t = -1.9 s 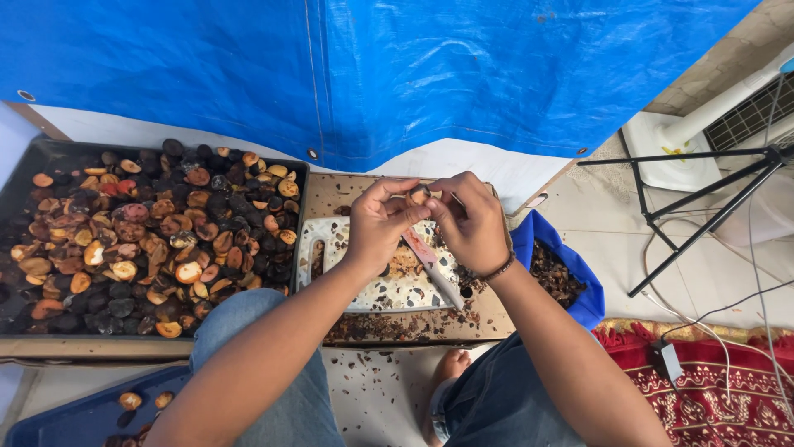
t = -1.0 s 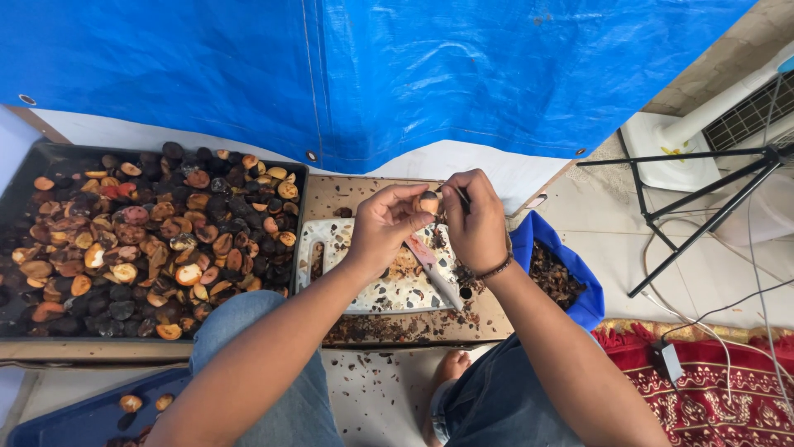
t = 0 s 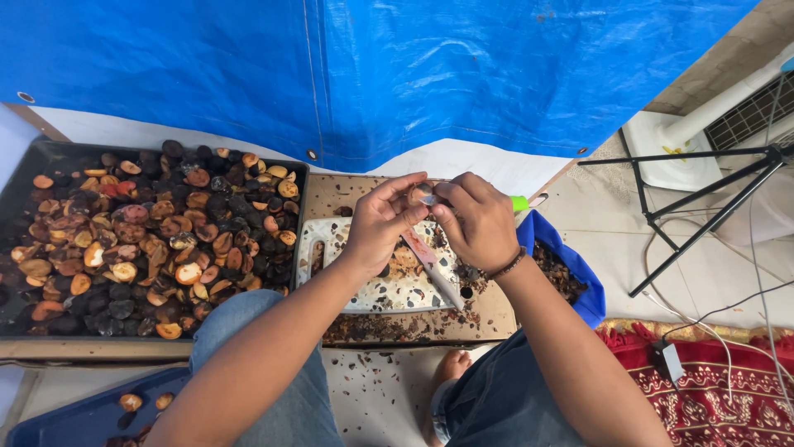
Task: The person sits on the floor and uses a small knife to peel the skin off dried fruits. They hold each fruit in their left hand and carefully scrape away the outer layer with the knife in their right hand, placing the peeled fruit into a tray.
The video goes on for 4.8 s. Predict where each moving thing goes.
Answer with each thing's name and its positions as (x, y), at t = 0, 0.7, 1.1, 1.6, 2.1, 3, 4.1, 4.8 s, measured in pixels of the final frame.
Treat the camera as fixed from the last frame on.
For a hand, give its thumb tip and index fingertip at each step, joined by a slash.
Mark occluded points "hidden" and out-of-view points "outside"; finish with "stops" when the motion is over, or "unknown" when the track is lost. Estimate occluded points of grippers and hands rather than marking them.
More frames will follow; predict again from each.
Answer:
small green-handled knife: (476, 201) (476, 202) (473, 204) (469, 201) (470, 203) (466, 206) (477, 200) (448, 250)
tan partly peeled fruit: (421, 195) (420, 195) (419, 198) (422, 198) (425, 199) (419, 197) (394, 171) (107, 382)
left hand: (430, 209)/(425, 173) (429, 209)/(423, 177) (432, 214)/(427, 180) (433, 216)/(426, 176) (434, 213)/(424, 180) (430, 211)/(422, 176) (400, 189)/(392, 154) (113, 367)/(86, 387)
right hand: (435, 207)/(434, 194) (435, 205)/(435, 193) (439, 203)/(433, 196) (433, 213)/(437, 185) (441, 196)/(442, 195) (440, 202)/(439, 205) (459, 199)/(455, 190) (417, 251)/(409, 244)

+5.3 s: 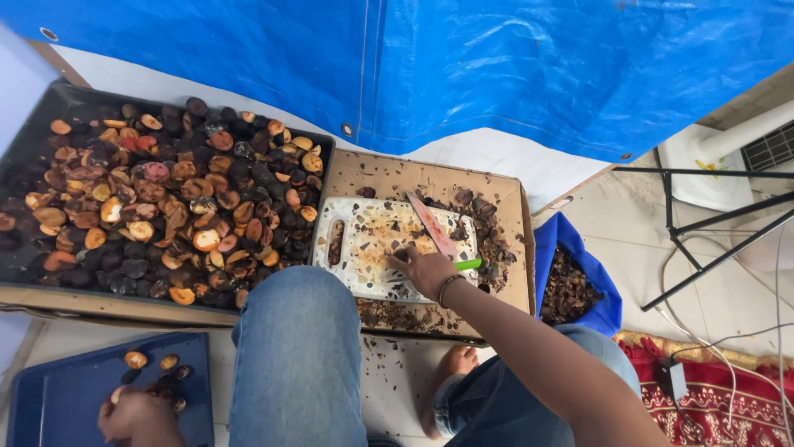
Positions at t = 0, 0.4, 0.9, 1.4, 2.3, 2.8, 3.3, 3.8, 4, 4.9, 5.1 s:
small green-handled knife: (444, 267) (443, 270) (450, 221) (466, 203) (462, 214) (457, 214) (462, 211) (468, 206) stops
tan partly peeled fruit: (119, 395) (139, 417) stops
dark-skinned fruit with pale flesh: (401, 255) (408, 240) (426, 201) (450, 182) (422, 199) (407, 192) (419, 186) (422, 180) (420, 178) (417, 185) (417, 185)
left hand: (119, 407)/(109, 398) (135, 411)/(121, 412) (201, 208)/(178, 191) (434, 183)/(435, 154) (422, 200)/(419, 173) (412, 198)/(410, 174) (409, 183)/(412, 163) (409, 180)/(415, 158) (408, 180)/(410, 157) (418, 187)/(419, 163) (419, 190)/(419, 166)
right hand: (412, 275)/(384, 257) (401, 271)/(392, 254) (430, 193)/(413, 182) (446, 176)/(439, 160) (424, 192)/(420, 191) (422, 191)/(418, 191) (428, 192)/(426, 172) (428, 187)/(429, 180) (424, 188)/(427, 184) (433, 190)/(432, 191) (433, 189)/(431, 190)

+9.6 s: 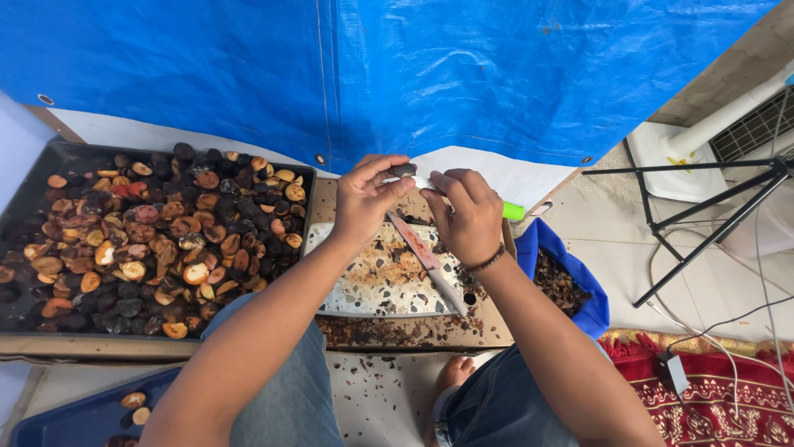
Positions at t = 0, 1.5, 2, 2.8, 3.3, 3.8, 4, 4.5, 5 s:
small green-handled knife: (468, 197) (443, 201) (453, 202) (448, 201) (452, 198) (461, 199) (464, 199) (463, 194) (468, 192)
dark-skinned fruit with pale flesh: (402, 170) (401, 171) (403, 174) (413, 182) (419, 185) (422, 190) (429, 193) stops
left hand: (415, 182)/(404, 157) (416, 184)/(402, 161) (417, 187)/(404, 164) (428, 205)/(416, 163) (433, 203)/(422, 165) (432, 205)/(424, 172) (436, 209)/(428, 176) (439, 215)/(433, 181) (437, 212)/(436, 178)
right hand: (423, 187)/(433, 177) (420, 191)/(423, 186) (422, 190)/(431, 182) (426, 190)/(427, 179) (433, 188)/(429, 175) (430, 188)/(426, 179) (437, 185)/(433, 184) (446, 180)/(443, 184) (453, 173)/(447, 179)

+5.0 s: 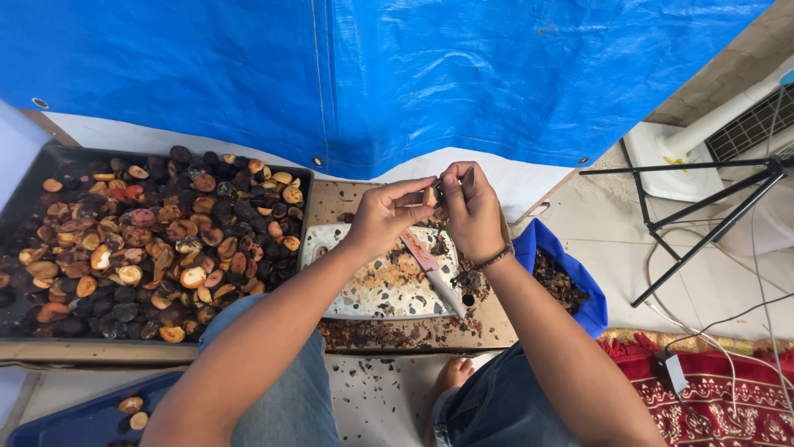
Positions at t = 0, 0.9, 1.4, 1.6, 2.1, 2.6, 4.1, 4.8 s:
small green-handled knife: (465, 194) (468, 202) (459, 193) (458, 202) (461, 205) stops
dark-skinned fruit with pale flesh: (432, 196) (429, 194) (417, 184) (413, 180) (408, 177) stops
left hand: (435, 214)/(433, 180) (435, 212)/(433, 174) (428, 200)/(419, 169) (422, 192)/(413, 164) (418, 188)/(408, 163) stops
right hand: (450, 175)/(444, 181) (460, 168)/(456, 171) (447, 186)/(440, 178) (436, 189)/(435, 184) (427, 192)/(433, 188) stops

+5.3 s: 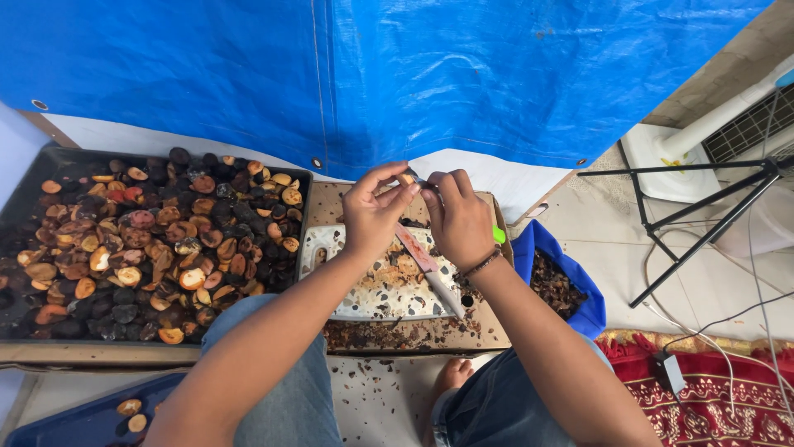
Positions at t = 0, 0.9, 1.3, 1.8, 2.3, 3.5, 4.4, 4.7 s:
dark-skinned fruit with pale flesh: (407, 178) (417, 190) (423, 193) (424, 194) (426, 194) (420, 188) (419, 187) (413, 189)
left hand: (418, 191)/(408, 169) (426, 204)/(417, 174) (432, 206)/(421, 177) (434, 208)/(423, 180) (434, 208)/(424, 181) (429, 203)/(420, 175) (425, 197)/(411, 177) (415, 188)/(405, 178)
right hand: (424, 191)/(430, 184) (427, 188)/(424, 182) (435, 185)/(431, 188) (438, 183)/(430, 185) (441, 179)/(434, 181) (428, 190)/(429, 184) (440, 194)/(430, 185) (423, 202)/(424, 180)

